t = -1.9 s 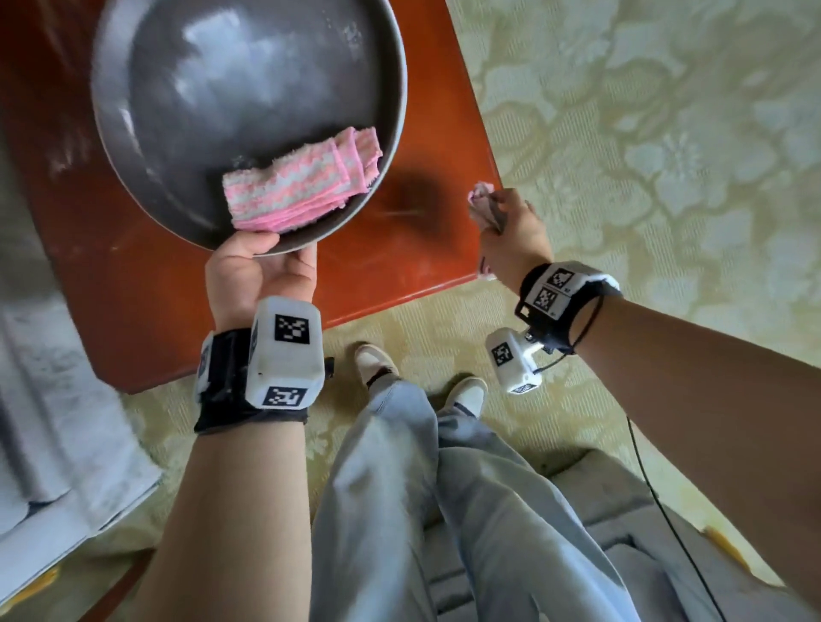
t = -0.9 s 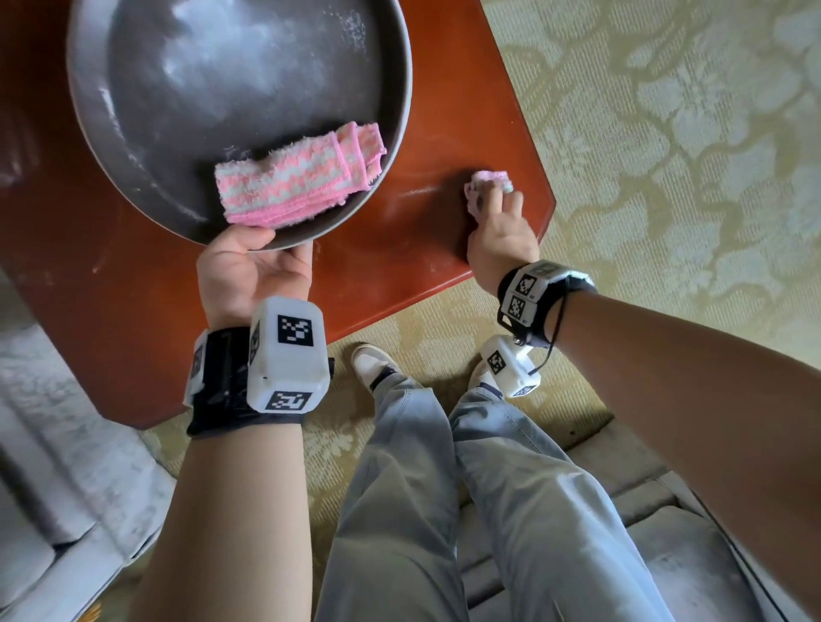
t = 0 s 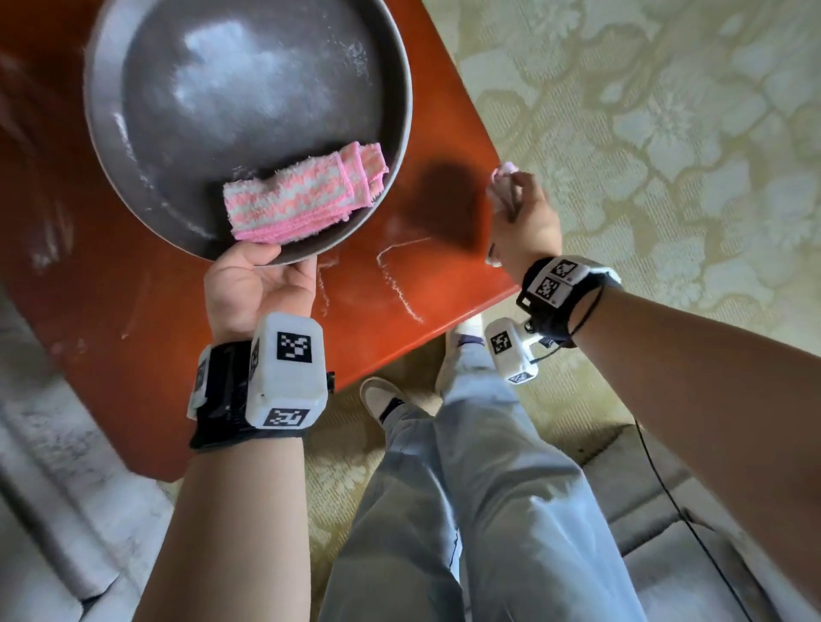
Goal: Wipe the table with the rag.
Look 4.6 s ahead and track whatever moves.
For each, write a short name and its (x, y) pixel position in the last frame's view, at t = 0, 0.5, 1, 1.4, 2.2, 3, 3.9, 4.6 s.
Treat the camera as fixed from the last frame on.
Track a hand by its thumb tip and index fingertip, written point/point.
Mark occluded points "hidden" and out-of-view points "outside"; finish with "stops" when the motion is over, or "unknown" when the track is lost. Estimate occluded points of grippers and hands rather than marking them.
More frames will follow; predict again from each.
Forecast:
round dark metal tray: (249, 109) (252, 66) (172, 113) (138, 135) (185, 81) (86, 140) outside outside
folded pink striped cloth: (304, 195) (305, 153) (238, 187) (213, 208) (248, 155) (167, 203) (78, 311) (78, 334)
crumpled pale pink rag: (503, 191) (503, 171) (425, 184) (341, 245) (458, 146) (322, 234) (284, 209) (304, 291)
left hand: (281, 248)/(272, 201) (287, 202)/(270, 163) (222, 242)/(201, 199) (198, 264)/(172, 220) (235, 209)/(213, 172) (160, 259)/(135, 222) (87, 364)/(64, 335) (85, 389)/(64, 358)
right hand: (493, 201)/(502, 179) (507, 206)/(507, 169) (433, 224)/(425, 182) (369, 273)/(341, 241) (468, 181)/(461, 138) (352, 261)/(323, 229) (300, 220)/(286, 193) (318, 286)/(304, 284)

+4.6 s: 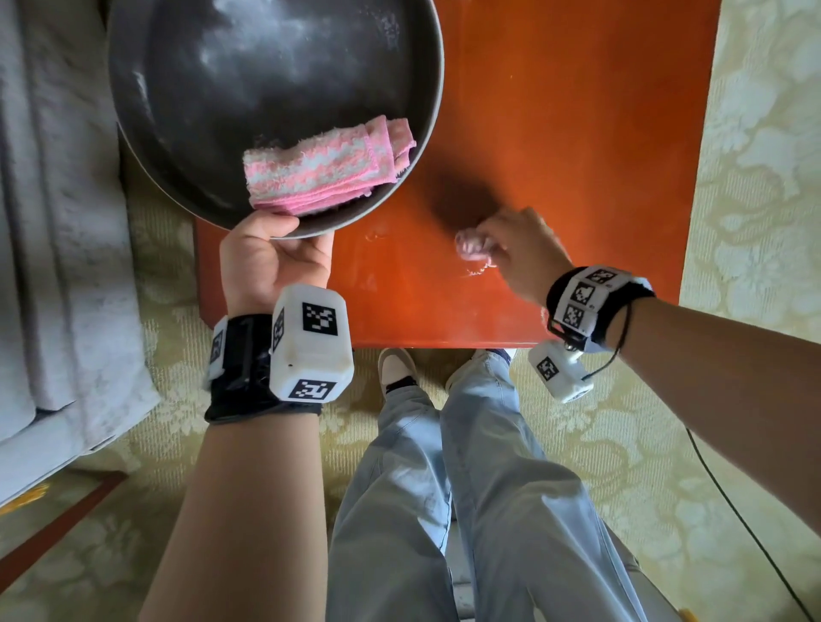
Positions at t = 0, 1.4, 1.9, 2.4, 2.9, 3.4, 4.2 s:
round dark metal tray: (276, 82) (269, 121) (264, 165) (289, 202) (351, 218) (364, 225) (362, 275)
folded pink striped cloth: (328, 167) (326, 201) (328, 233) (358, 259) (408, 274) (415, 277) (410, 319)
crumpled pale pink rag: (473, 244) (446, 242) (461, 178) (452, 265) (501, 274) (537, 190) (507, 251)
left hand: (307, 224)/(292, 180) (304, 255)/(291, 227) (315, 293)/(291, 253) (355, 325)/(331, 281) (397, 334)/(385, 296) (407, 335)/(387, 297) (398, 374)/(379, 341)
right hand: (492, 248)/(476, 238) (468, 234)/(434, 227) (479, 189)/(456, 168) (476, 270)/(450, 267) (525, 267)/(488, 270) (560, 206)/(540, 174) (530, 253)/(503, 236)

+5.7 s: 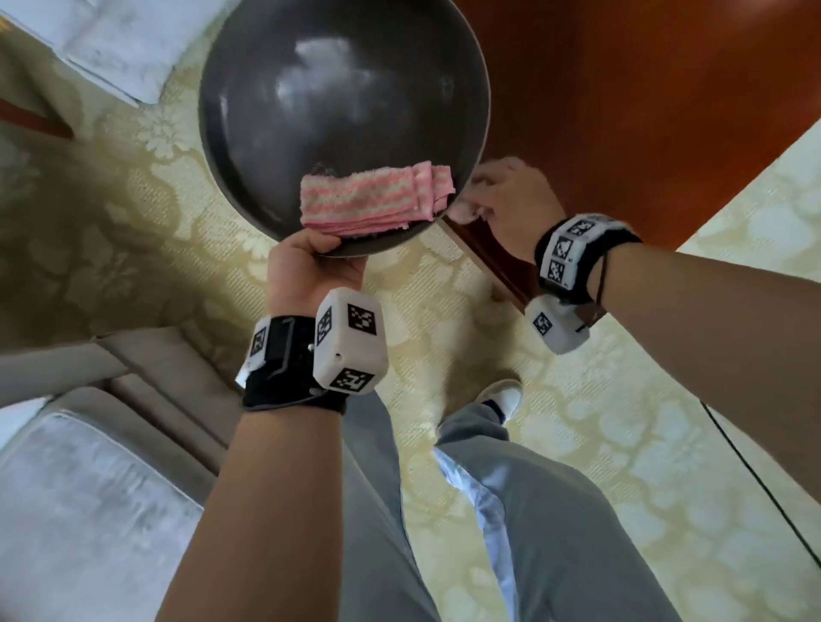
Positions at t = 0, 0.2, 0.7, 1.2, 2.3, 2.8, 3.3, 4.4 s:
round dark metal tray: (344, 118) (348, 167) (363, 252) (386, 264) (406, 319) (421, 310) (422, 317) (415, 310)
folded pink striped cloth: (373, 200) (381, 247) (386, 318) (386, 318) (401, 349) (414, 342) (414, 348) (409, 338)
crumpled pale pink rag: (467, 205) (503, 160) (554, 192) (498, 189) (524, 159) (497, 158) (473, 205) (472, 207)
left hand: (342, 250)/(344, 215) (352, 296)/(349, 260) (360, 355)/(354, 330) (358, 343)/(355, 310) (371, 370)/(374, 344) (384, 360)/(394, 342) (384, 361)/(406, 349) (378, 345)/(379, 342)
right hand: (489, 203)/(463, 197) (529, 167)/(499, 142) (563, 209)/(564, 187) (511, 201)/(505, 186) (540, 181)/(533, 163) (505, 182)/(503, 155) (506, 203)/(471, 202) (485, 222)/(480, 209)

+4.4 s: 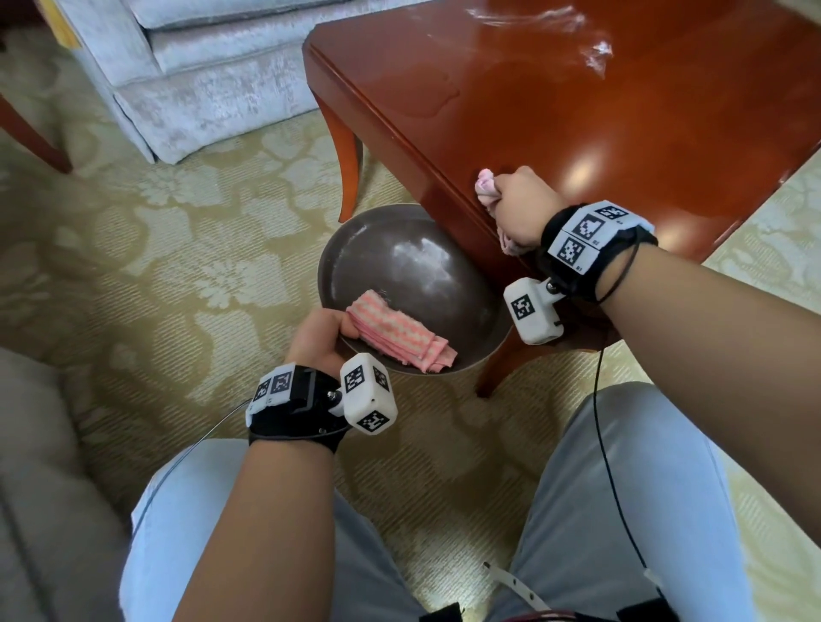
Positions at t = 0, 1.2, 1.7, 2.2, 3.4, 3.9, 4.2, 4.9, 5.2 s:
round dark metal tray: (414, 289) (424, 291) (421, 290) (438, 309) (432, 301) (424, 288) (426, 288) stops
folded pink striped cloth: (400, 332) (408, 335) (409, 335) (421, 351) (414, 345) (410, 333) (411, 331) (421, 333) (420, 333)
crumpled pale pink rag: (489, 191) (518, 185) (454, 227) (573, 241) (497, 255) (473, 230) (464, 221) (466, 193) (454, 207)
left hand: (354, 342)/(359, 328) (365, 346)/(381, 338) (365, 349)/(365, 330) (377, 357)/(390, 348) (371, 350)/(396, 332) (369, 340)/(391, 324) (372, 337)/(390, 330) (378, 341)/(400, 327) (379, 339)/(401, 329)
right hand: (503, 203)/(495, 200) (540, 212)/(536, 192) (480, 228)/(459, 232) (582, 252)/(570, 240) (512, 267)/(508, 268) (488, 243)/(486, 241) (482, 238)/(478, 232) (483, 199)/(474, 200) (473, 221)/(469, 204)

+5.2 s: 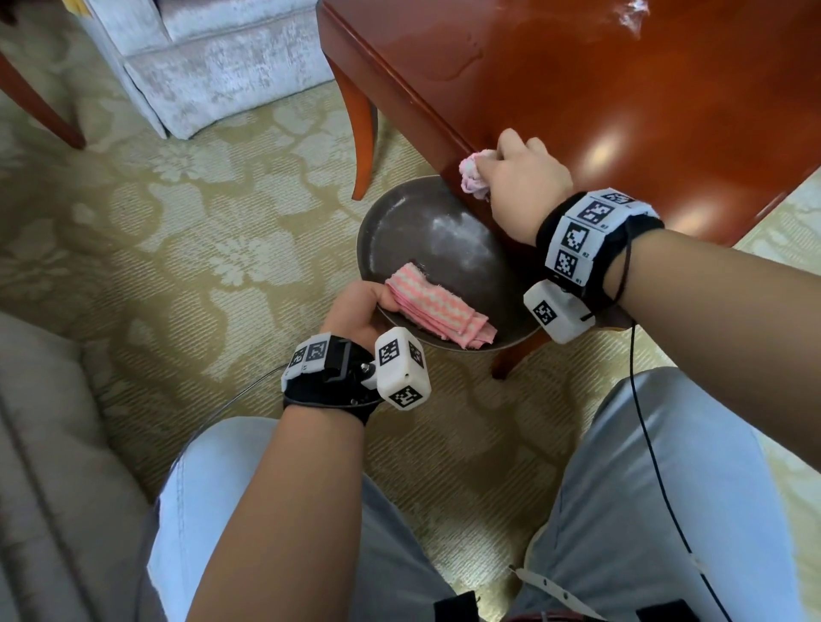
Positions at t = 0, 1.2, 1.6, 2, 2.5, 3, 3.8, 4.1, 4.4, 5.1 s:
crumpled pale pink rag: (476, 174) (537, 149) (490, 176) (481, 186) (486, 191) (473, 157) (502, 235) (539, 212) (597, 219) (535, 233)
right hand: (497, 190)/(492, 171) (544, 153)/(535, 160) (514, 185)/(501, 172) (510, 197)/(505, 179) (516, 204)/(512, 184) (495, 163)/(469, 161) (506, 227)/(519, 235) (577, 224)/(532, 209) (611, 233)/(591, 211) (557, 240)/(537, 233)

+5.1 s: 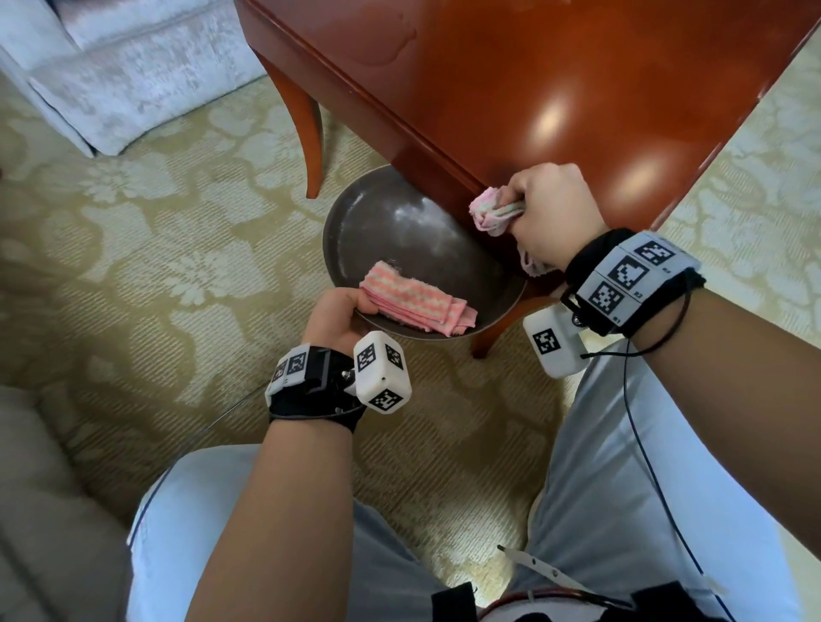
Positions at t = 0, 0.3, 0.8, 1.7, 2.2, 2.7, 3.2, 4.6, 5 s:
round dark metal tray: (423, 251) (417, 248) (419, 249) (423, 251) (398, 263) (317, 271) outside hidden hidden
folded pink striped cloth: (417, 300) (413, 295) (412, 296) (421, 297) (394, 313) (322, 333) (6, 166) hidden hidden
crumpled pale pink rag: (494, 213) (465, 188) (419, 152) (426, 215) (414, 195) (332, 183) outside hidden hidden
left hand: (377, 315)/(398, 299) (370, 313)/(384, 296) (367, 313)/(376, 300) (381, 315)/(394, 297) (352, 336)/(366, 325) (275, 365)/(299, 354) outside unknown
right hand: (516, 217)/(496, 213) (484, 193)/(470, 186) (440, 155)/(426, 141) (448, 210)/(438, 222) (419, 191)/(439, 207) (333, 182)/(333, 189) outside unknown

